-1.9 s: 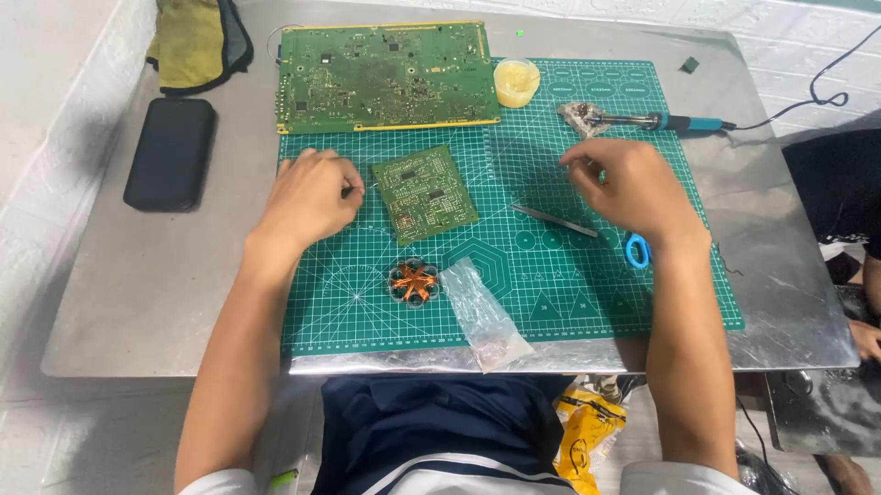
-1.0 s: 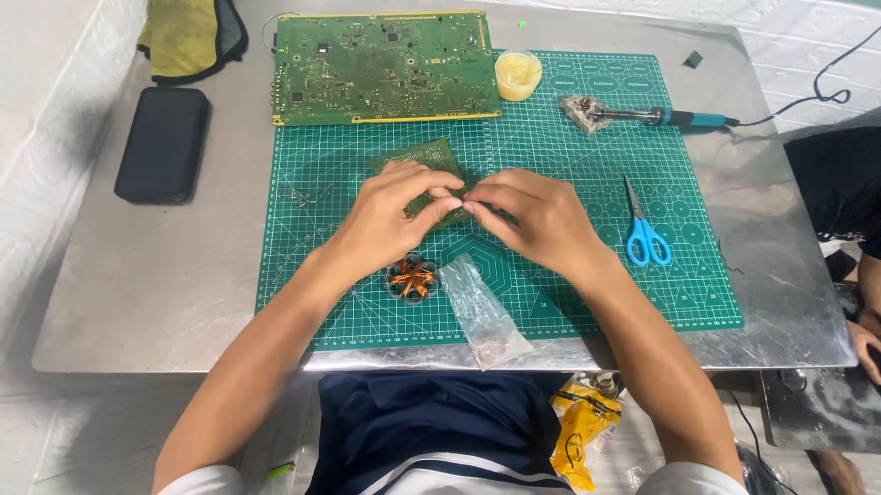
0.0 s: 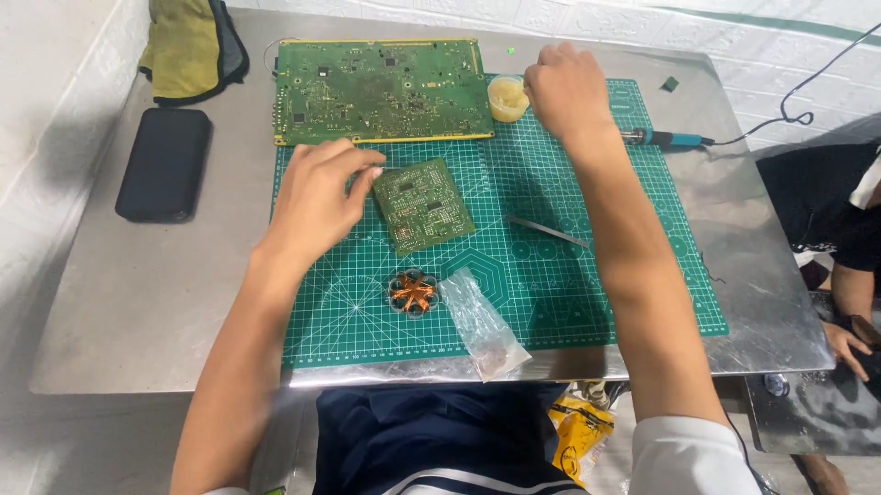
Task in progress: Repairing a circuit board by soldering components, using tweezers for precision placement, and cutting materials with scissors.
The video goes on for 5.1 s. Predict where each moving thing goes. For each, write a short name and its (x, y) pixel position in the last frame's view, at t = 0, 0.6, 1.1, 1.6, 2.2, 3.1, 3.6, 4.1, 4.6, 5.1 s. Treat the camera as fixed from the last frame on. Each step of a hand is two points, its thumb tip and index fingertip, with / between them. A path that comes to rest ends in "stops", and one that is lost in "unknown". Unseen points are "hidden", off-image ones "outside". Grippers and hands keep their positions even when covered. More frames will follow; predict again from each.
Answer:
thin wooden toothpick: (466, 217) (469, 219) (470, 214) (474, 217) (472, 219) (439, 227) stops
left hand: (377, 171)/(385, 161) (374, 173)/(384, 164) (382, 182)/(391, 173) (382, 184)/(391, 174) (381, 185)/(390, 175) (383, 188)/(393, 179) stops
right hand: (533, 82)/(540, 88) (491, 216)/(485, 214) (493, 212)/(488, 209) (493, 215)/(490, 213) (491, 217)/(490, 217) (460, 228)/(455, 224) (462, 234)/(455, 230) (463, 228)/(456, 228) (463, 220)/(456, 223) (467, 221)/(456, 221)

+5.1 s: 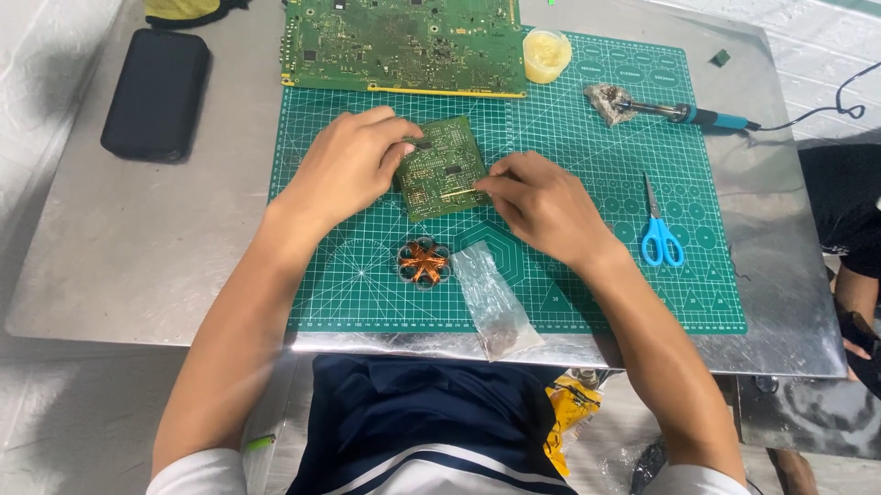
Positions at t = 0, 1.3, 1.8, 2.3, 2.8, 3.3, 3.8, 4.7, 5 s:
short piece of solder wire: hidden hidden hidden (380, 103) (412, 120) (449, 139) (491, 162) stops
left hand: (405, 146)/(418, 138) (325, 67)/(328, 79) (346, 135)/(338, 131) (366, 126)/(361, 121) (480, 182)/(477, 175) (468, 173)/(476, 166) (462, 167)/(479, 168) (456, 165)/(469, 171) (453, 163)/(463, 166)
right hand: (492, 191)/(481, 189) (723, 123)/(711, 98) unknown

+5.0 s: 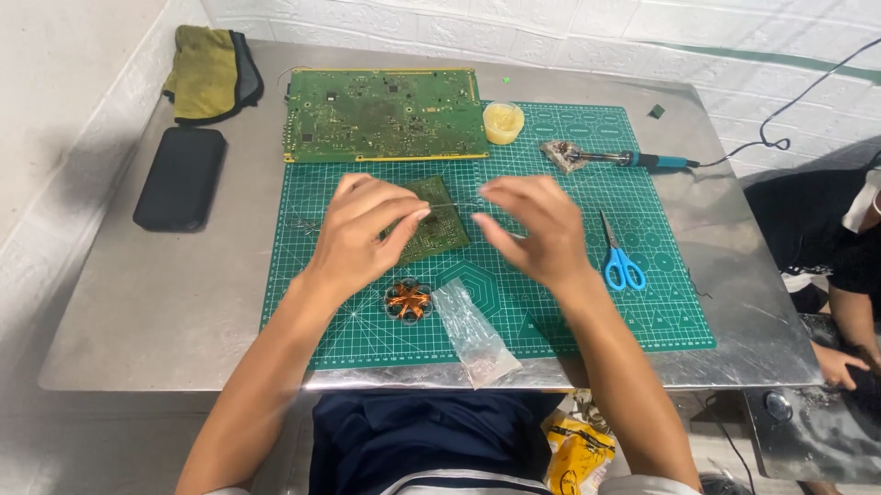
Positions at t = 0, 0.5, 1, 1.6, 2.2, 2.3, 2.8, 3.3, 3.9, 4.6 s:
small green circuit board: (421, 220) (421, 220) (421, 220) (421, 220) (421, 220) (421, 220) (421, 220) (434, 231) (438, 225) (438, 225)
teal soldering iron: (635, 159) (635, 159) (635, 159) (635, 159) (635, 159) (635, 159) (635, 159) (641, 150) (582, 187) (554, 200)
short piece of solder wire: (452, 205) (453, 208) (454, 211) (454, 223) (445, 218) hidden hidden hidden (454, 233) (457, 231)
left hand: (421, 211)/(429, 213) (452, 227)/(457, 221) (424, 212)/(429, 206) (432, 230)/(441, 234) (422, 223)/(429, 229) (403, 207)/(415, 209) (387, 195)/(386, 196) (408, 198)/(409, 205) (429, 238)/(438, 238) (433, 234)/(434, 238)
right hand: (478, 209)/(477, 198) (469, 221)/(463, 227) (484, 213)/(476, 220) (477, 218)/(471, 226) (492, 213)/(490, 215) (524, 193)/(519, 193) (682, 159)/(662, 180) (667, 144)/(661, 159) (587, 158)/(585, 178) (562, 173)/(558, 192)

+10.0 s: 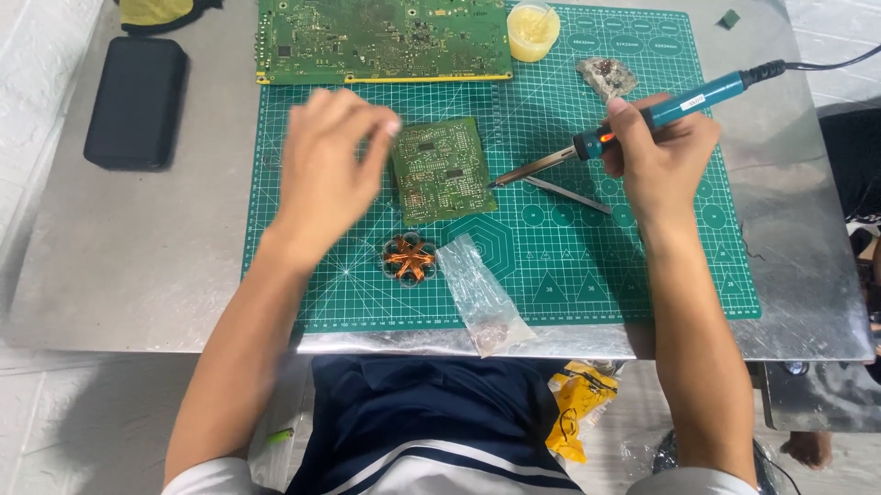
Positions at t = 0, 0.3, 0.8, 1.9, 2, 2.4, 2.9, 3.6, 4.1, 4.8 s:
teal soldering iron: (599, 142) (604, 138) (626, 129) (614, 134) (614, 134) (605, 138) (607, 139) (633, 113) (631, 118) (622, 123)
short piece of solder wire: (397, 144) (367, 128) (362, 126) (362, 126) (362, 126) (362, 126) (362, 126) (362, 126) hidden hidden
copper-wound motor stator: (409, 258) (409, 258) (409, 258) (362, 257) (365, 256) hidden hidden hidden hidden (349, 200)
left hand: (395, 127)/(398, 122) (349, 114)/(331, 158) (383, 226)/(368, 238) (372, 218)/(381, 221) (390, 219)/(397, 218) (422, 199)/(437, 198) (441, 202)/(445, 202) (414, 223)/(414, 233) (410, 187)/(411, 192) (427, 190)/(429, 198)
right hand: (614, 99)/(606, 133) (621, 97)/(613, 131) (653, 86)/(637, 125) (635, 93)/(624, 127) (633, 93)/(623, 128) (623, 102)/(613, 126) (622, 101)/(612, 123) (658, 77)/(635, 107) (657, 79)/(639, 109) (645, 83)/(628, 115)

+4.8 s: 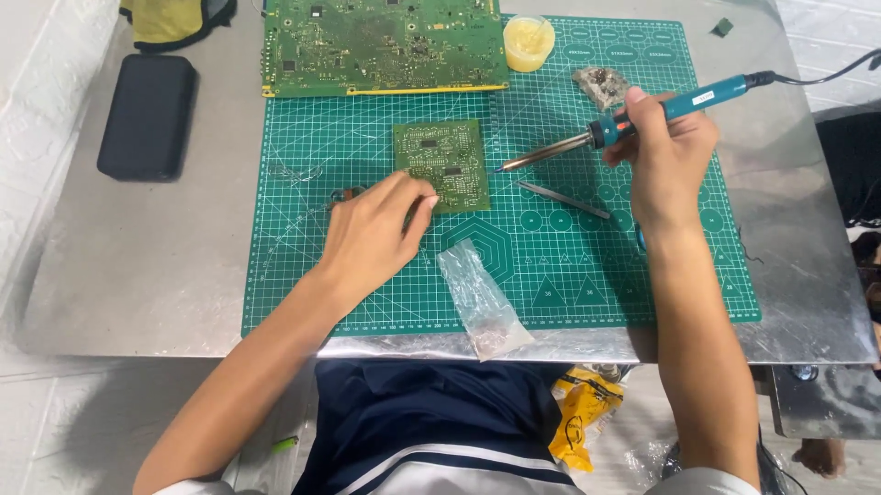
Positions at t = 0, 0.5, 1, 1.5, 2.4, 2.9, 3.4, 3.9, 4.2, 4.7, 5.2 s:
teal soldering iron: (614, 129) (595, 140) (591, 139) (587, 143) stops
left hand: (425, 196)/(428, 204) (408, 200)/(419, 171) (433, 187)/(430, 191) (443, 188)/(438, 197) stops
right hand: (635, 91)/(619, 122) (611, 100)/(598, 129) (606, 101)/(595, 131) (602, 104)/(594, 133) stops

